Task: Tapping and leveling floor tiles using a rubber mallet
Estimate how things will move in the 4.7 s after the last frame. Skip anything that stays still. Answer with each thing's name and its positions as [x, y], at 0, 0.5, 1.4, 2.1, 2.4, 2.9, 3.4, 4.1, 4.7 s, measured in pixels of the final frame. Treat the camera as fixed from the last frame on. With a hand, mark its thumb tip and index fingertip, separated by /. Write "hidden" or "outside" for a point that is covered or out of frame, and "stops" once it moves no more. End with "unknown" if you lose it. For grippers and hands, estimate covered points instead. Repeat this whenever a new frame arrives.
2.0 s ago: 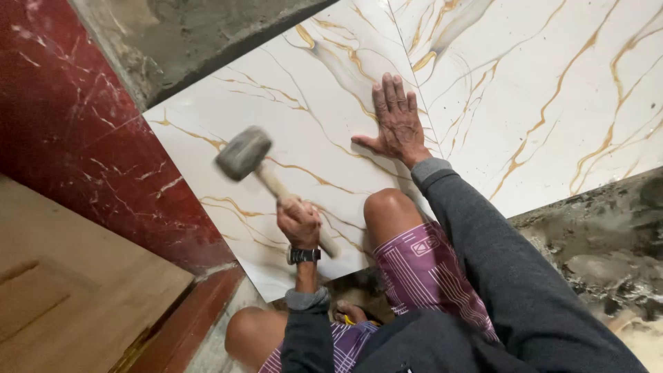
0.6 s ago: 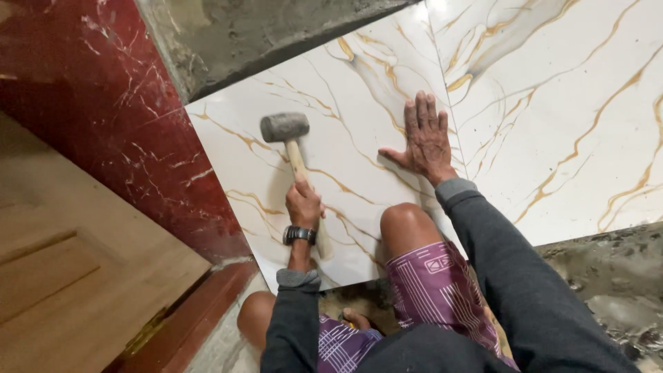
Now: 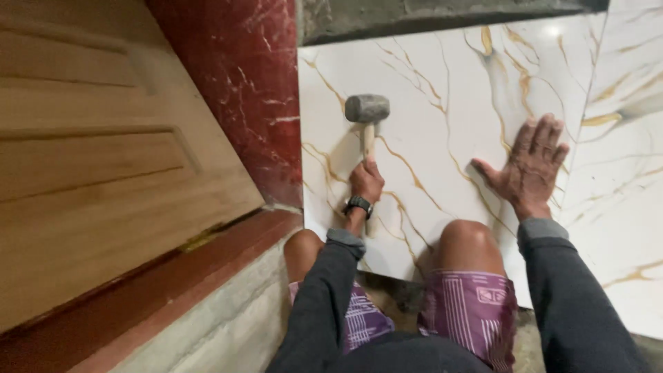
rubber mallet with wooden handle: [368, 135] [362, 138] [397, 114] [409, 132] [385, 135] [392, 120] [370, 130] [377, 132] [373, 135]
left hand: [371, 157]/[372, 169] [370, 161]/[381, 173] [406, 145]/[403, 150] [402, 143]/[400, 153] [389, 140]/[380, 155] [381, 128]/[376, 136] [354, 142]/[375, 129] [366, 144]/[362, 148] [359, 143]/[369, 142]

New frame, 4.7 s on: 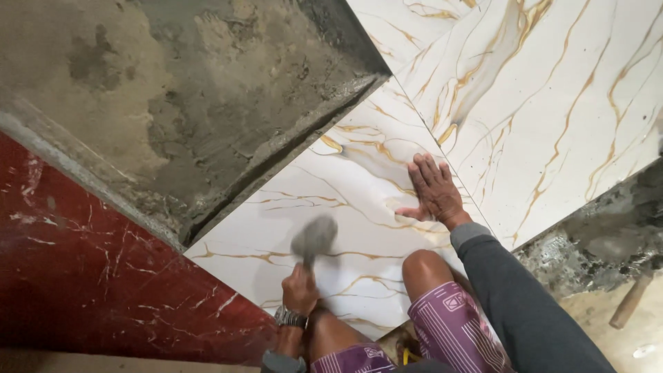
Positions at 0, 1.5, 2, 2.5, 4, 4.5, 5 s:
rubber mallet with wooden handle: [309, 258] [293, 265] [308, 277] [328, 284] [295, 262] [308, 278] [309, 258]
left hand: [305, 274]/[312, 267] [297, 287]/[289, 286] [309, 285]/[303, 290] [329, 297]/[311, 290] [292, 289]/[290, 291] [301, 286]/[300, 283] [312, 276]/[295, 278]
right hand: [396, 214]/[411, 164] [402, 194]/[424, 154] stops

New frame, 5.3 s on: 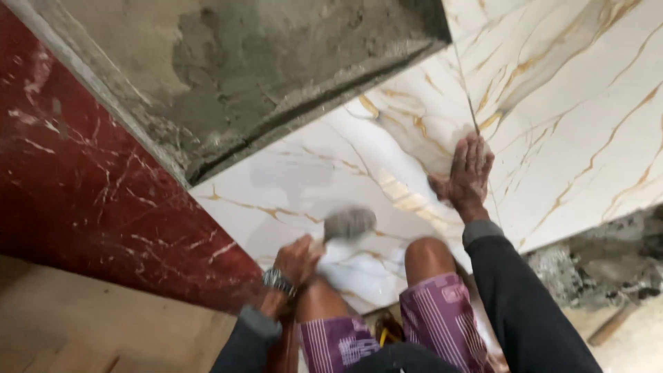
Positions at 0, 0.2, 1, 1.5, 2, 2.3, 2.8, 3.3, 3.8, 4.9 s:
rubber mallet with wooden handle: [330, 237] [335, 214] [321, 202] stops
left hand: [328, 246]/[313, 241] [330, 233]/[315, 224] [344, 248]/[324, 207] [351, 242]/[318, 202] [346, 237]/[309, 194] [346, 239]/[309, 195] [349, 239]/[309, 194] [346, 238]/[318, 202] [350, 242]/[322, 200] [340, 245]/[315, 217]
right hand: [425, 175]/[463, 138] [425, 176]/[463, 138] [426, 178]/[459, 143] [608, 288]/[629, 272] [646, 328]/[633, 329] [511, 303]/[514, 316] [507, 271]/[521, 258] [493, 246]/[498, 239] [503, 250]/[503, 252] [426, 218]/[444, 203]

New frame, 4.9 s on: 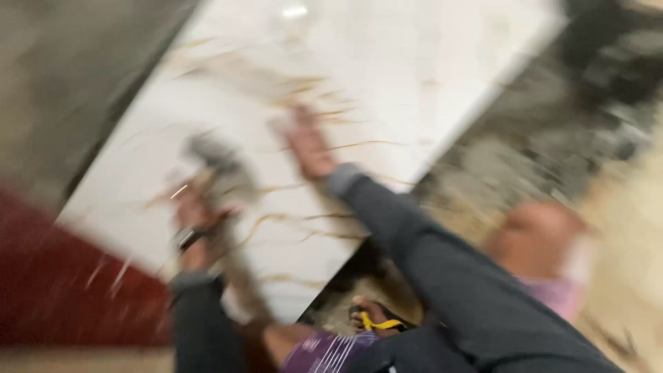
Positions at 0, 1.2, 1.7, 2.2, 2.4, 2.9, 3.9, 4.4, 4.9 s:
steel trowel with wooden handle: hidden hidden hidden [369, 178] [285, 204] [279, 249] [107, 3] [99, 47] [93, 85]
left hand: [233, 206]/[198, 184] [238, 228]/[215, 221] [257, 224]/[226, 221] [386, 226]/[371, 195] [346, 250]/[338, 230] [317, 291]/[307, 278] outside unknown

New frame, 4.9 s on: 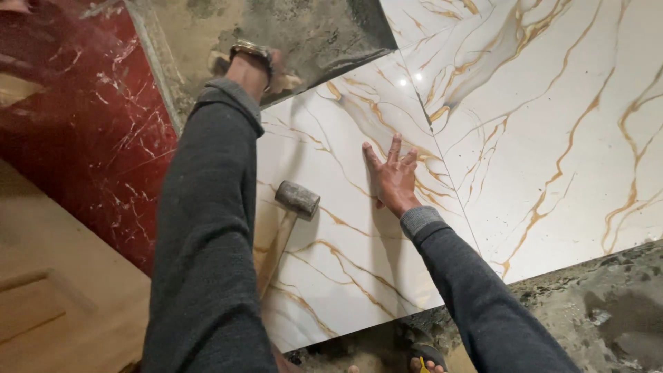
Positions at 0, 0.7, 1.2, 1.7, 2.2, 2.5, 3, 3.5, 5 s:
rubber mallet with wooden handle: [286, 226] [286, 226] [286, 226] [286, 226] [286, 226] [286, 226] [286, 226] [286, 226] [315, 159]
steel trowel with wooden handle: [271, 77] [171, 116] [262, 67] [340, 25] [251, 83] [181, 114] [177, 83] [188, 106] [189, 121]
left hand: [275, 79]/[275, 81] [197, 117]/[197, 109] [253, 71]/[231, 79] [366, 45]/[354, 27] [262, 57]/[258, 44] [189, 118]/[186, 123] [171, 101]/[155, 93] [197, 133]/[168, 117] [337, 192]/[330, 197]
right hand: [382, 207]/[367, 143] [388, 208]/[365, 145] [386, 207]/[369, 144] [384, 206]/[369, 141] [385, 209]/[368, 145] [388, 207]/[366, 144] [390, 208]/[368, 145] [390, 206]/[367, 143] [389, 206]/[396, 142]

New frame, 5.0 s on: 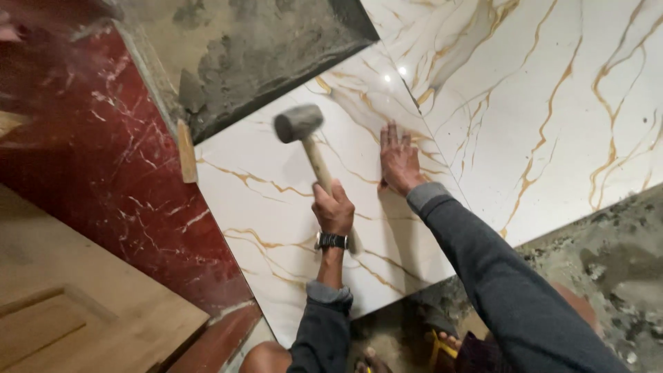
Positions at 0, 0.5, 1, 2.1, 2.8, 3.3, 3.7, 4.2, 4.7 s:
rubber mallet with wooden handle: [311, 151] [304, 150] [318, 152] [317, 162] [321, 176] [311, 172] stops
left hand: [335, 180]/[328, 186] [332, 180]/[326, 187] [332, 180]/[327, 189] [331, 190]/[328, 199] [329, 197]/[328, 205] [334, 220]/[295, 182] stops
right hand: [385, 189]/[385, 127] [384, 190]/[386, 128] [383, 190]/[386, 128] [389, 185]/[392, 123] [391, 189]/[390, 125] [387, 190]/[391, 126] [371, 112]/[394, 68] [395, 123]/[398, 73] [485, 221]/[462, 166]

